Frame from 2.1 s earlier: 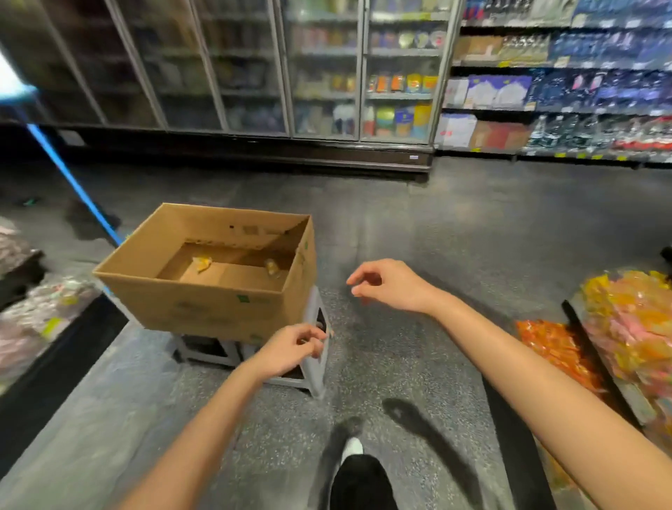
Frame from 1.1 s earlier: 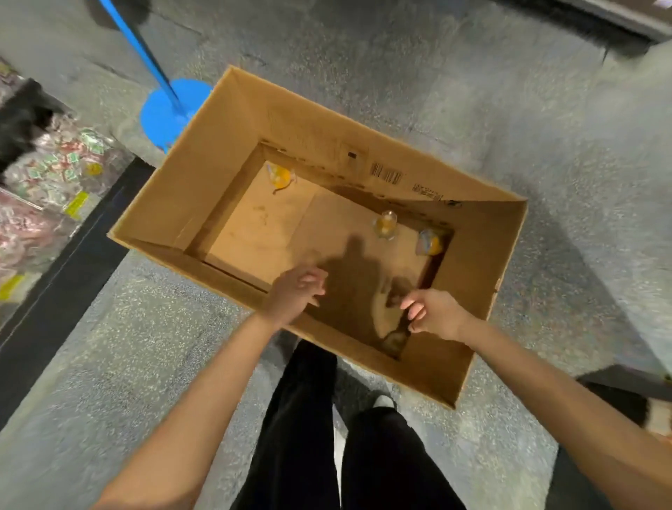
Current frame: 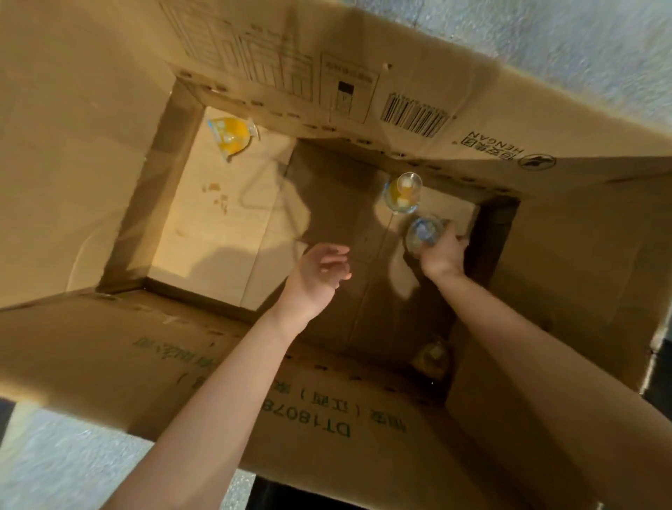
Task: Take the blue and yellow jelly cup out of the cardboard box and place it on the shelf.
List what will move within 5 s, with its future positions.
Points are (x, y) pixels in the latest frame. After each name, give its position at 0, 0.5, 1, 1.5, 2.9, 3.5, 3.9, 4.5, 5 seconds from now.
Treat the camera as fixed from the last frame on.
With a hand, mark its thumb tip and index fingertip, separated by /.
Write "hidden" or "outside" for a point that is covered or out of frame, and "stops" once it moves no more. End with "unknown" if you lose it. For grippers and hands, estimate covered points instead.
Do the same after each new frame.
blue and yellow jelly cup: (423, 236) (324, 242) (346, 259) (542, 310) hidden hidden hidden hidden hidden
blue and yellow jelly cup: (403, 192) (403, 192) (394, 216) outside hidden hidden hidden hidden hidden
left hand: (349, 260)/(350, 249) (306, 225)/(320, 225) (333, 250)/(346, 244) (535, 293)/(580, 308) unknown
right hand: (425, 246)/(442, 225) (394, 206)/(399, 208) (405, 209)/(406, 215) unknown

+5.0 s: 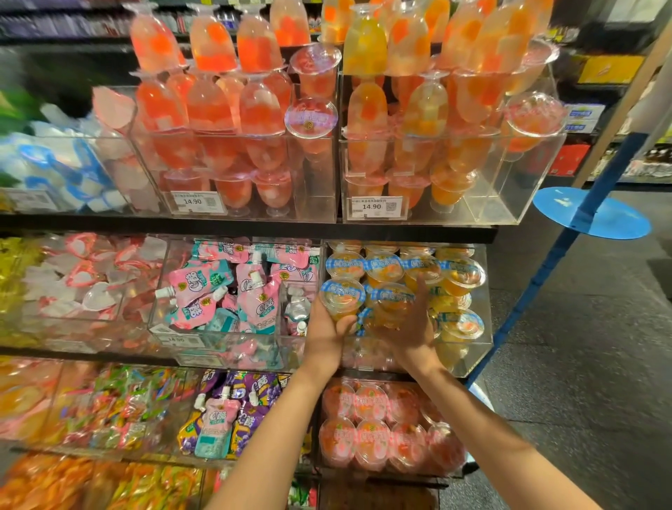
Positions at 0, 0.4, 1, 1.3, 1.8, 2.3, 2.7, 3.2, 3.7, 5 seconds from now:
left hand: (354, 316)/(341, 290) (347, 317)/(339, 291) (353, 318)/(331, 291) (339, 337)/(320, 311) outside unknown
right hand: (365, 324)/(419, 272) (378, 318)/(411, 273) (370, 315)/(405, 278) (388, 325)/(400, 307) outside unknown

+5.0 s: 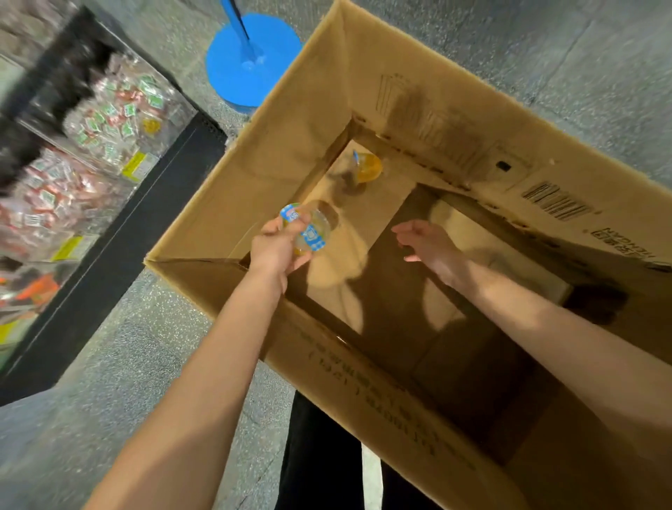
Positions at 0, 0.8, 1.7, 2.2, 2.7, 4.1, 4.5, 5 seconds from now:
blue and yellow jelly cup: (304, 228) (300, 211) hidden hidden hidden hidden hidden hidden
blue and yellow jelly cup: (366, 166) (373, 217) hidden hidden hidden hidden hidden hidden
right hand: (400, 233)/(391, 230) (360, 234)/(381, 197) unknown

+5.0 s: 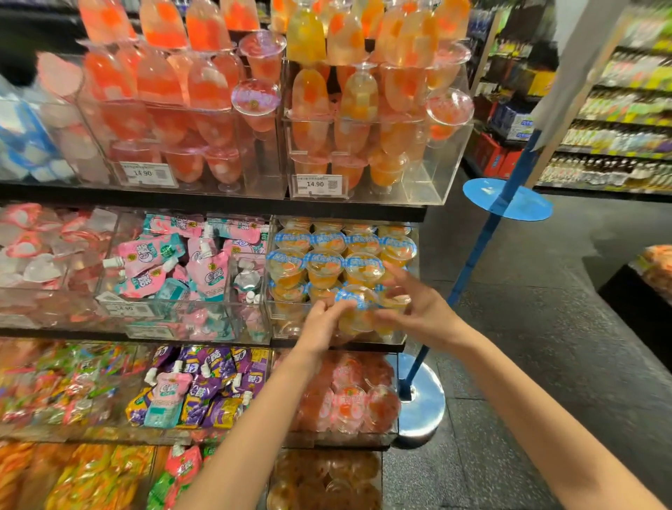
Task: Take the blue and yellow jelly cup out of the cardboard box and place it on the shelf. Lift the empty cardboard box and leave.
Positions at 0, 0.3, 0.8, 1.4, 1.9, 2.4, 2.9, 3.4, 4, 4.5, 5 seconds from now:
blue and yellow jelly cup: (355, 308) (403, 318) (404, 269) (400, 269) (407, 266) (403, 305) (393, 388) hidden hidden hidden hidden
left hand: (355, 299)/(347, 303) (401, 308)/(400, 312) (354, 287)/(361, 258) (353, 291)/(360, 263) (360, 285)/(359, 257) (326, 305)/(330, 278) outside unknown
right hand: (374, 314)/(380, 261) (390, 341)/(393, 307) (393, 292)/(393, 259) (397, 284)/(390, 254) (398, 289)/(397, 263) (373, 272)/(359, 255) outside unknown

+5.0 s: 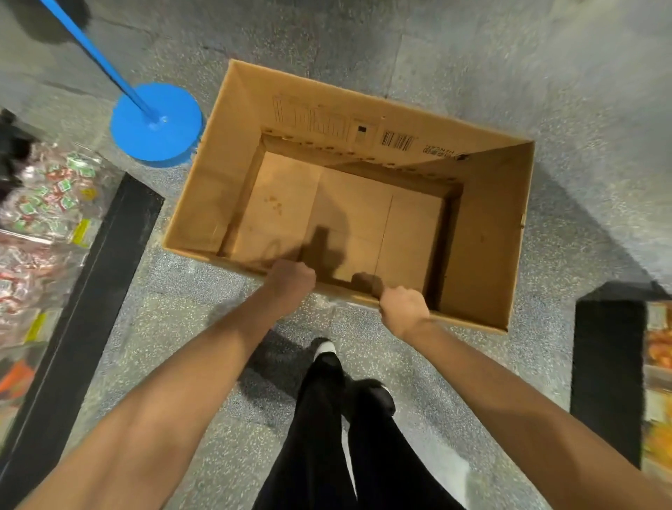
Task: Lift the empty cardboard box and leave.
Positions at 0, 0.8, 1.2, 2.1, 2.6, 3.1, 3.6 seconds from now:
open cardboard box: (349, 202) (174, 369) outside outside outside outside outside
left hand: (299, 290)/(296, 295) (210, 508)/(211, 496) outside outside outside outside outside
right hand: (392, 307)/(387, 308) (305, 412)/(300, 413) outside outside outside outside outside

